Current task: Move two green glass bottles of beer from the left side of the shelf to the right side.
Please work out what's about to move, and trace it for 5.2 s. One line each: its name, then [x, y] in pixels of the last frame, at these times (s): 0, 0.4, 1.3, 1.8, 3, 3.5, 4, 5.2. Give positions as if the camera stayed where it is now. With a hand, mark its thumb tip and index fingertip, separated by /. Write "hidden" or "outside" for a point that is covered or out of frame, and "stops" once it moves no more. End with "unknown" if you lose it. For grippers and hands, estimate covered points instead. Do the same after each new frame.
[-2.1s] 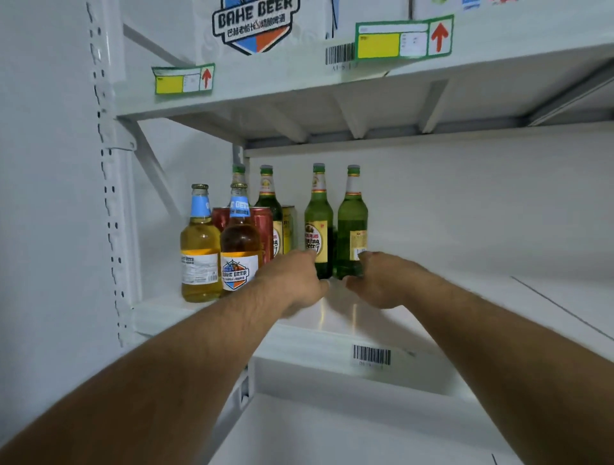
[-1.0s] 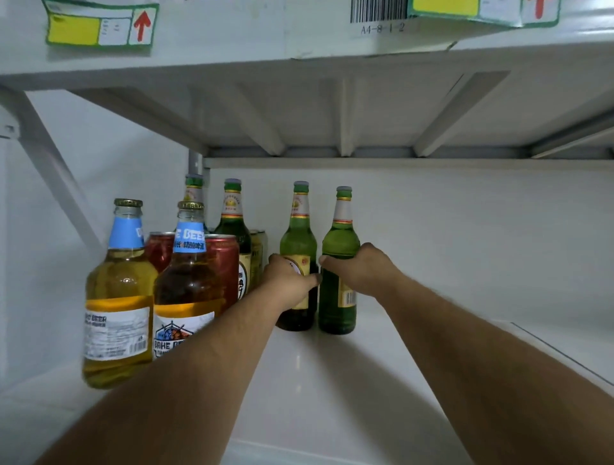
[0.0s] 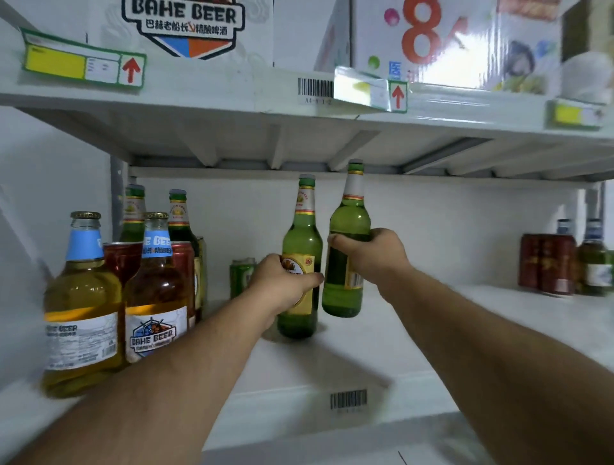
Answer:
green glass beer bottle: [301, 264] [393, 273] outside outside [524, 250] [504, 251] [507, 254] [532, 250]
green glass beer bottle: [348, 245] [468, 255] outside outside [544, 236] [512, 244] [515, 249] hidden
left hand: [326, 275]/[301, 267] [422, 288]/[386, 274] outside outside [541, 256]/[513, 253] [515, 258]/[493, 256] [519, 262]/[495, 260] [545, 257]/[516, 252]
right hand: [329, 235]/[348, 241] [441, 241]/[468, 248] outside outside [525, 231]/[530, 233] [493, 242]/[497, 244] [494, 246]/[498, 249] [563, 269]/[553, 267]

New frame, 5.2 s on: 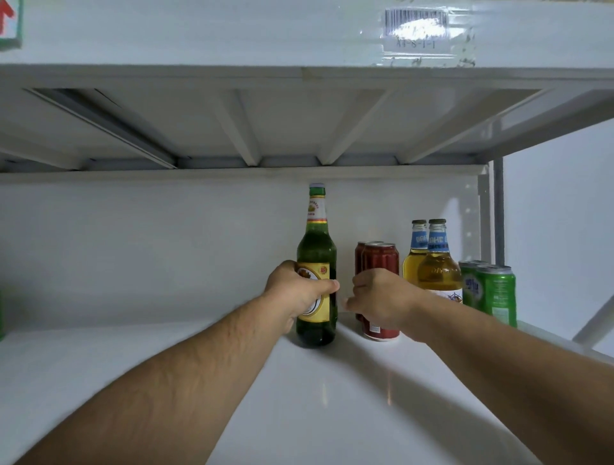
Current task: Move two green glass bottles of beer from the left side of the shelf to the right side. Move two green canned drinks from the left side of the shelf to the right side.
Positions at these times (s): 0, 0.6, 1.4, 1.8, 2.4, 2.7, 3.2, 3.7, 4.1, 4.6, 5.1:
left hand: [341, 283]/[316, 273] [348, 288]/[324, 280] [344, 286]/[315, 279] [310, 311]/[272, 273] outside unknown
right hand: [348, 304]/[353, 299] [351, 309]/[352, 306] [343, 324]/[352, 322] [318, 326]/[318, 324] outside outside outside outside outside outside outside

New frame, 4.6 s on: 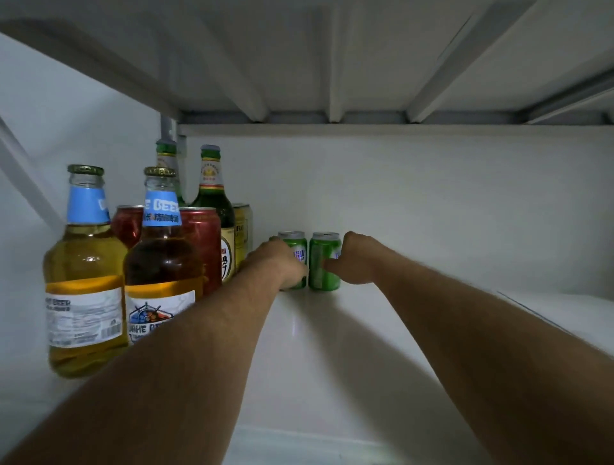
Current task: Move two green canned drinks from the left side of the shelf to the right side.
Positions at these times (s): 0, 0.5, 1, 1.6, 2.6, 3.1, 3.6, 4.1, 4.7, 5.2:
green drink can: [294, 260] [292, 261] [315, 252] [446, 295] hidden outside outside outside outside outside
green drink can: [325, 261] [325, 262] [364, 234] [567, 274] hidden hidden outside outside outside outside
left hand: [310, 271]/[289, 257] [313, 274]/[288, 263] [334, 263]/[309, 250] [475, 322]/[443, 297] unknown
right hand: [325, 260]/[341, 254] [309, 255]/[324, 256] [348, 221]/[365, 226] [535, 253]/[578, 257] unknown

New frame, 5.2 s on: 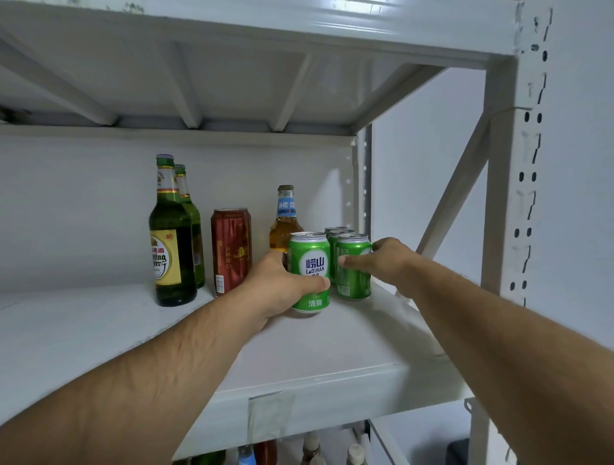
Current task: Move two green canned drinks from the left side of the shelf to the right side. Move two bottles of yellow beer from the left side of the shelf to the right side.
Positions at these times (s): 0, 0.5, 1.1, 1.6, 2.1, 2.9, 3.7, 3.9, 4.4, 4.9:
green drink can: [309, 272] [357, 271] [368, 278] [360, 275] stops
left hand: [327, 288]/[313, 267] [382, 285]/[353, 265] [393, 294]/[367, 276] [230, 321]/[215, 271] outside unknown
right hand: [337, 260]/[358, 264] [399, 273]/[402, 267] [412, 291]/[404, 287] [290, 321]/[298, 291] unknown

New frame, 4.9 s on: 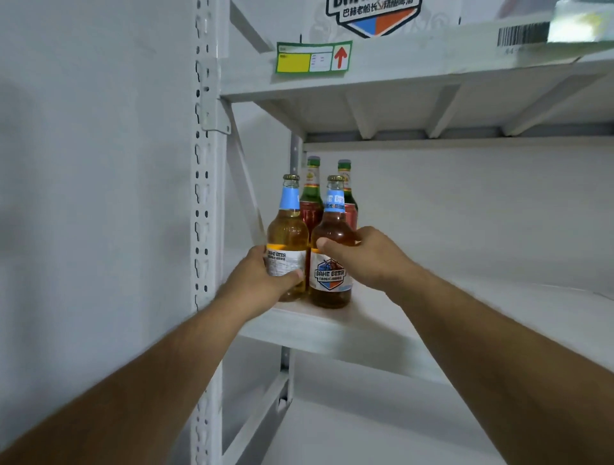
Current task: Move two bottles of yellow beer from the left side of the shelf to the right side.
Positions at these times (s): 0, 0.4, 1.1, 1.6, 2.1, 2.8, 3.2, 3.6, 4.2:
yellow beer bottle with blue neck label: [287, 246] [288, 247] [344, 253] [568, 294] outside outside hidden outside outside
yellow beer bottle with blue neck label: [332, 249] [330, 250] [425, 236] outside hidden hidden hidden hidden outside
left hand: [305, 271]/[281, 252] [306, 272]/[288, 257] [358, 285]/[348, 266] outside/[561, 316] outside unknown
right hand: [320, 237]/[330, 242] [309, 240]/[328, 241] [402, 220]/[428, 223] outside unknown

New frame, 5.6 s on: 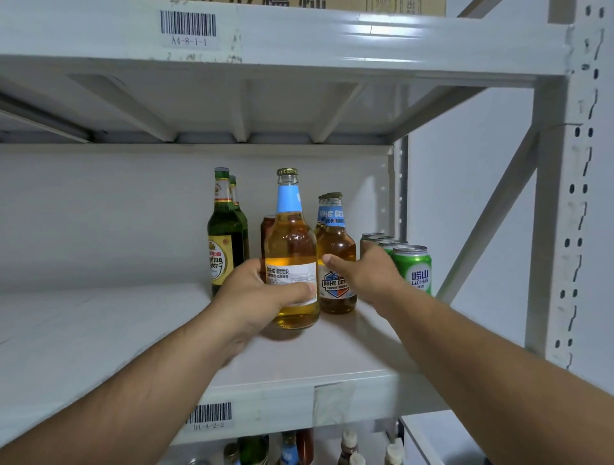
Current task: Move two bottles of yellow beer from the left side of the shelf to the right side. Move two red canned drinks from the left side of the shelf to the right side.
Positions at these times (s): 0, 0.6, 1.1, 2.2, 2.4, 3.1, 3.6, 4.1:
yellow beer bottle with blue neck label: [291, 259] [341, 261] [346, 271] hidden hidden hidden hidden hidden
yellow beer bottle with blue neck label: [336, 260] [330, 253] [325, 247] hidden hidden hidden hidden hidden
left hand: [317, 294]/[302, 275] [366, 295]/[347, 274] [372, 303]/[349, 281] outside unknown
right hand: [324, 256]/[344, 252] [393, 251]/[403, 211] [402, 258]/[410, 219] outside unknown

